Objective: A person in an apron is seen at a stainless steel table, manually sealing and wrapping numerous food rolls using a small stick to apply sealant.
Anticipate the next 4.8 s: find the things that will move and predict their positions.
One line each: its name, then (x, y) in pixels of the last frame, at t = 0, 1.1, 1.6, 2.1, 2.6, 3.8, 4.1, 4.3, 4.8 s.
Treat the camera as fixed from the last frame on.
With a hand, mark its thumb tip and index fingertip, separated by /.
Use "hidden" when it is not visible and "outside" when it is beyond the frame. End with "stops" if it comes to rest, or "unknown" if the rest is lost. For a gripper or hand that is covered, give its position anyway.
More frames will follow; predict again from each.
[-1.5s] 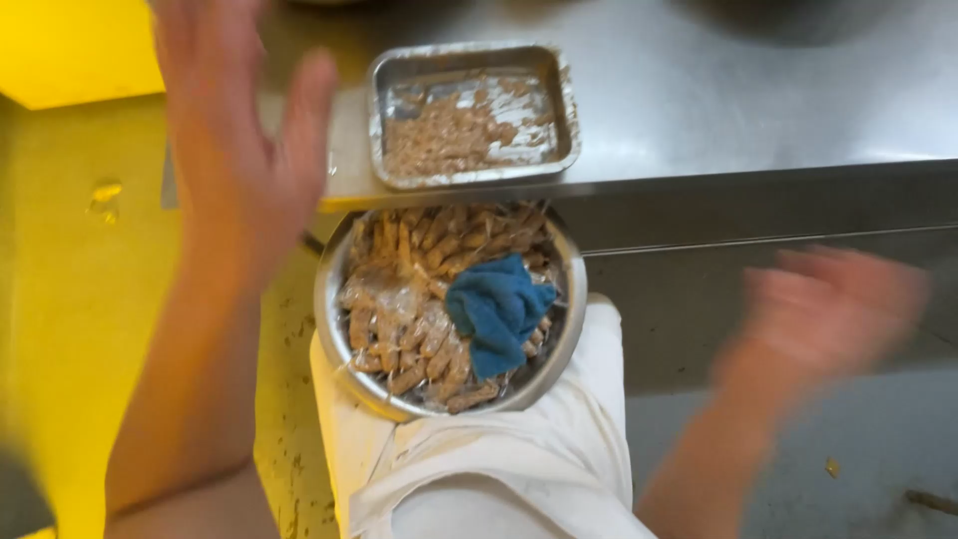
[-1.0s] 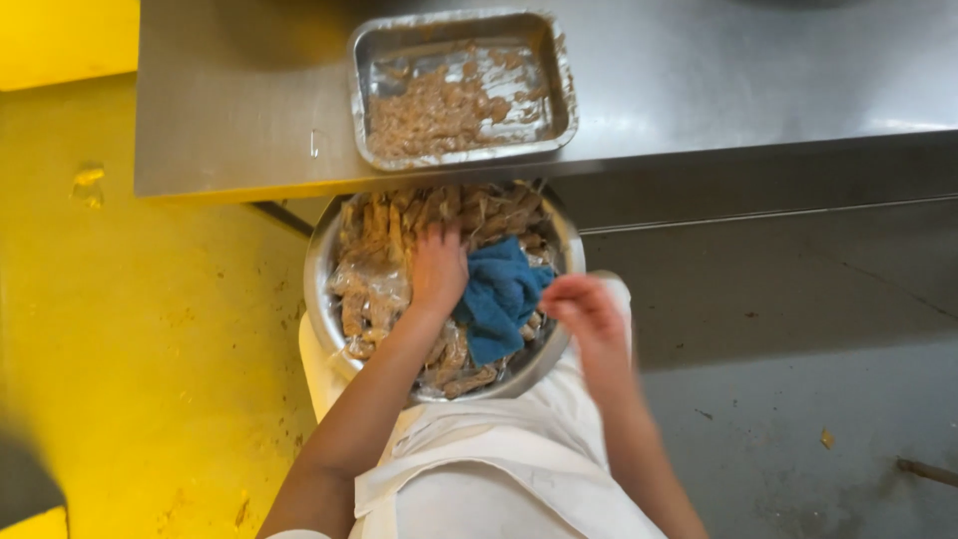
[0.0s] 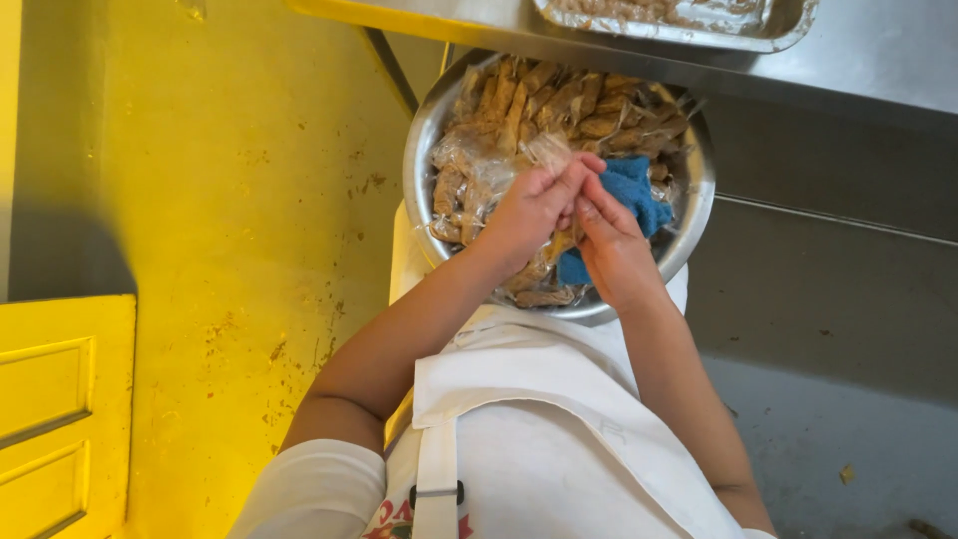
plastic-wrapped meat roll: (557, 240) hidden (730, 272) (584, 187) (559, 224) (606, 199) (614, 212) (603, 220) (588, 251)
left hand: (584, 161)/(602, 180) (581, 232)/(584, 228) outside (608, 205)/(614, 231) (582, 164)/(595, 152) (539, 21)/outside outside (608, 229)/(612, 222) (585, 245)/(586, 237)
right hand: (585, 199)/(574, 182) (589, 238)/(578, 245) (745, 244)/(714, 264) (625, 179)/(611, 179) (584, 221)/(587, 216) (645, 195)/(641, 201) (647, 216)/(644, 215) (612, 225)/(614, 221) (597, 239)/(612, 227)

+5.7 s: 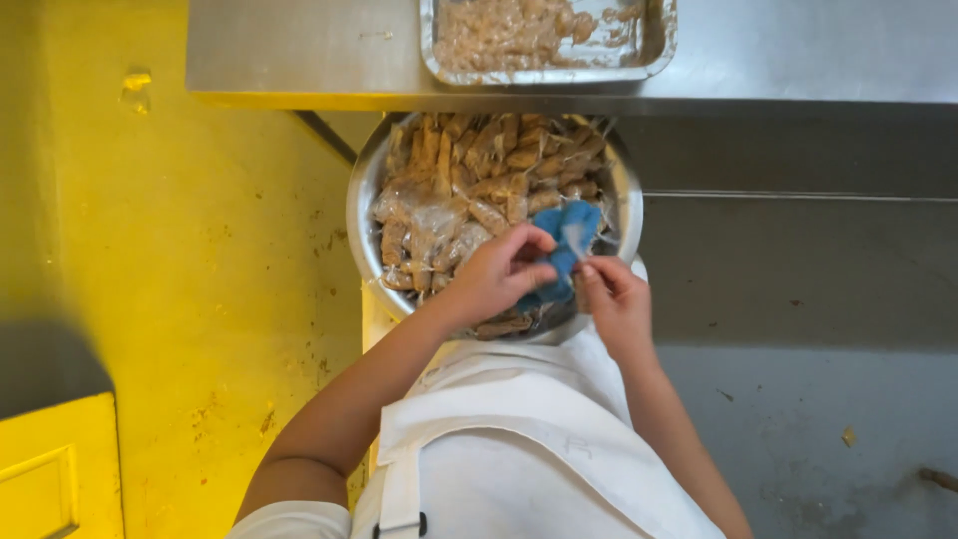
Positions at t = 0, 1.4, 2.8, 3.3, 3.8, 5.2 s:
plastic-wrapped meat roll: hidden hidden (528, 294) (537, 290) (607, 281) (521, 281)
left hand: (555, 273)/(550, 246) (485, 211)/(483, 207) (451, 193)/(465, 170) (529, 278)/(539, 252) (570, 243)/(568, 228) (464, 107)/(458, 59)
right hand: (588, 263)/(583, 260) (502, 303)/(487, 299) (524, 257)/(515, 272) (534, 270)/(522, 281) (611, 276)/(595, 288) (544, 269)/(542, 264)

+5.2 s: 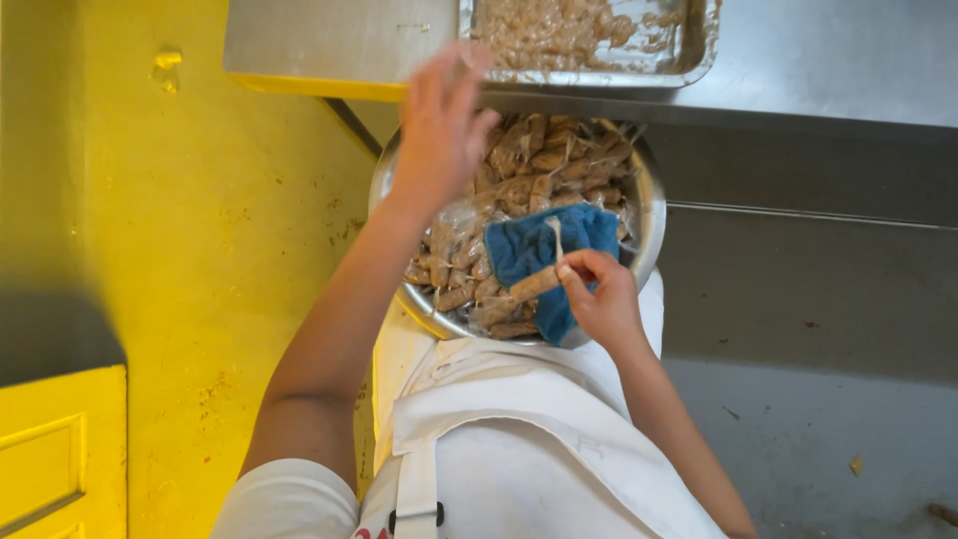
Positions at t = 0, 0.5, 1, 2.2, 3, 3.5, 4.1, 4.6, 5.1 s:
blue cloth: (545, 255) (545, 255) (545, 255) (545, 255) (575, 278) (553, 290) (543, 280) stops
plastic-wrapped meat roll: (537, 283) (583, 275) (572, 262) (544, 282) hidden hidden hidden hidden hidden
plastic-wrapped meat roll: hidden hidden hidden hidden hidden hidden hidden (503, 253) (529, 286)
left hand: (493, 106)/(492, 57) (525, 174)/(515, 109) (564, 265)/(582, 257) (542, 276)/(547, 275) (596, 267)/(596, 246) (606, 254)/(602, 228) (503, 178)/(527, 163) (551, 178)/(541, 177) (507, 160)/(519, 185)
right hand: (561, 272)/(560, 267) (614, 264)/(611, 267) (591, 260)/(589, 253) (553, 282)/(553, 274) (598, 262)/(586, 266) (615, 285)/(608, 277) (575, 289)/(564, 274) (568, 215)/(561, 191) (541, 248)/(530, 259)

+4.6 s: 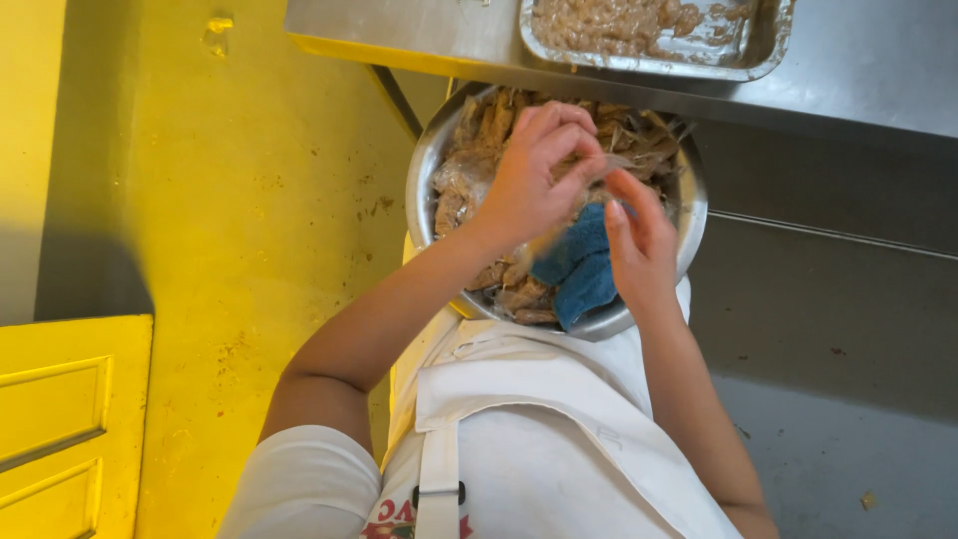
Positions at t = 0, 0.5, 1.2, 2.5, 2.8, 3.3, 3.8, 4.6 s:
plastic-wrapped meat roll: (545, 237) (566, 273) (578, 265) (607, 230) (609, 244) (595, 217) (586, 230) (577, 241)
left hand: (602, 165)/(592, 163) (558, 145)/(567, 171) (567, 196)/(573, 196) (587, 176)/(585, 182) (637, 208)/(614, 213) (540, 79)/(543, 96) (587, 186)/(570, 171) (585, 223)/(584, 229)
right hand: (614, 204)/(610, 180) (583, 235)/(570, 245) (576, 244)/(567, 247) (643, 207)/(637, 201) (641, 205)/(634, 203) (629, 210)/(621, 211) (598, 222)/(595, 226) (587, 248)/(589, 242)

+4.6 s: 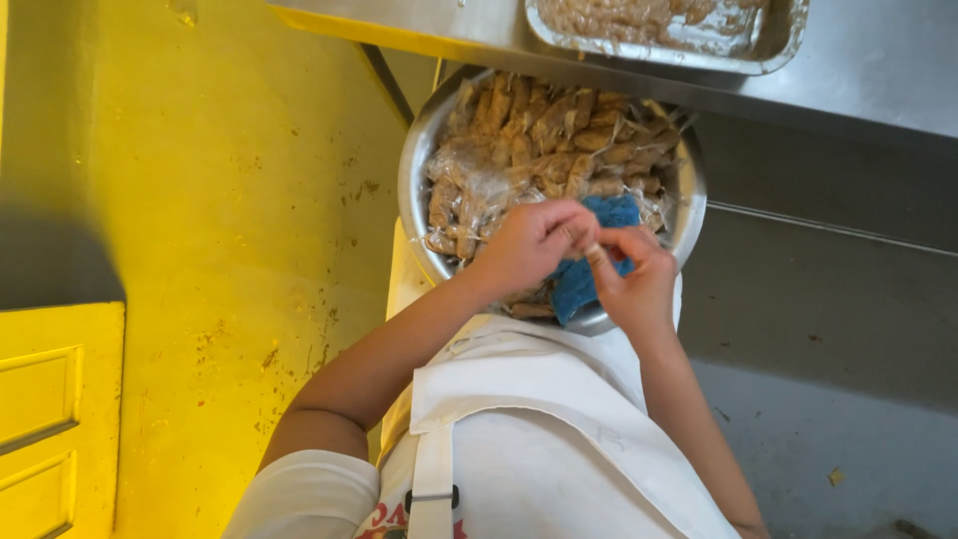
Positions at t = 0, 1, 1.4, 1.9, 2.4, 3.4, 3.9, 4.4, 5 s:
blue cloth: (591, 258) (591, 258) (591, 258) (628, 268) (617, 240) (635, 238) stops
plastic-wrapped meat roll: (579, 240) (581, 264) (612, 283) (639, 278) (618, 243) hidden hidden hidden hidden
plastic-wrapped meat roll: hidden hidden hidden hidden hidden (575, 258) (580, 278) (585, 267) (745, 289)
left hand: (589, 222)/(587, 227) (578, 266)/(577, 262) (619, 237)/(622, 226) (637, 246)/(633, 233) (624, 241)/(638, 216) (586, 173)/(595, 182) (547, 141)/(563, 151) (575, 248)/(590, 227) (589, 21)/outside
right hand: (588, 246)/(590, 240) (584, 267)/(588, 259) (628, 261)/(615, 259) (635, 268)/(627, 267) (665, 252)/(661, 239) (598, 203)/(581, 202) (594, 246)/(584, 252) (584, 241)/(580, 258) (766, 256)/(738, 264)

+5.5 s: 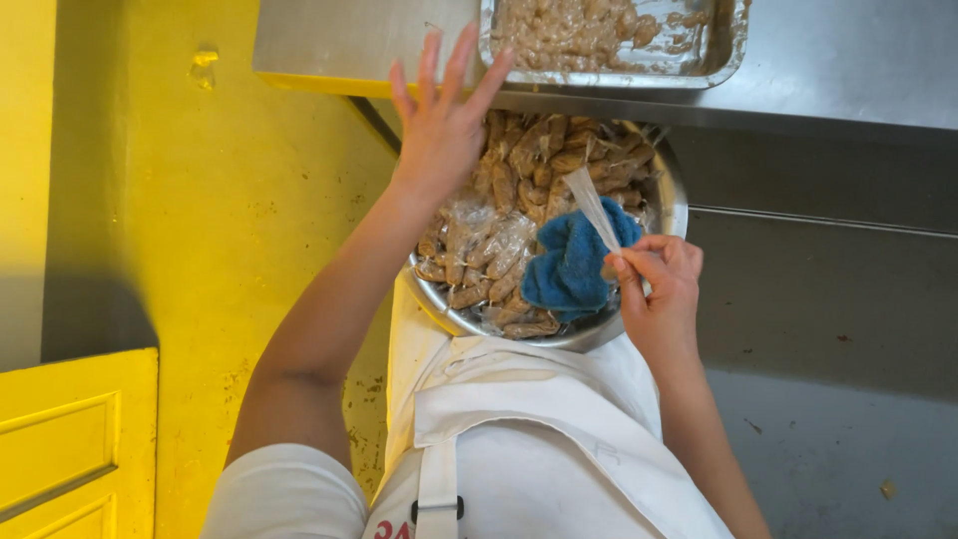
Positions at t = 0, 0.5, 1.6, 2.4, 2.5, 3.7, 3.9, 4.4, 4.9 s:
blue cloth: (575, 264) (575, 264) (575, 264) (586, 271) (590, 276) (585, 226) stops
plastic-wrapped meat roll: (620, 274) (557, 211) (563, 275) (621, 294) (621, 297) hidden hidden hidden hidden
plastic-wrapped meat roll: hidden hidden hidden hidden hidden hidden hidden (512, 256) (520, 286)
left hand: (467, 121)/(515, 55) (544, 227)/(549, 239) (556, 280)/(557, 268) (613, 251)/(612, 232) (621, 268)/(619, 239) (467, 222)/(465, 216) (468, 254)/(468, 246) (509, 199)/(517, 185) (473, 162)/(483, 159)
right hand: (619, 259)/(608, 259) (578, 217)/(574, 221) (565, 273)/(574, 266) (634, 262)/(622, 264) (631, 263)/(619, 267) (513, 223)/(511, 220) (513, 219)/(504, 212) (513, 206)/(503, 207) (528, 259)/(519, 261)

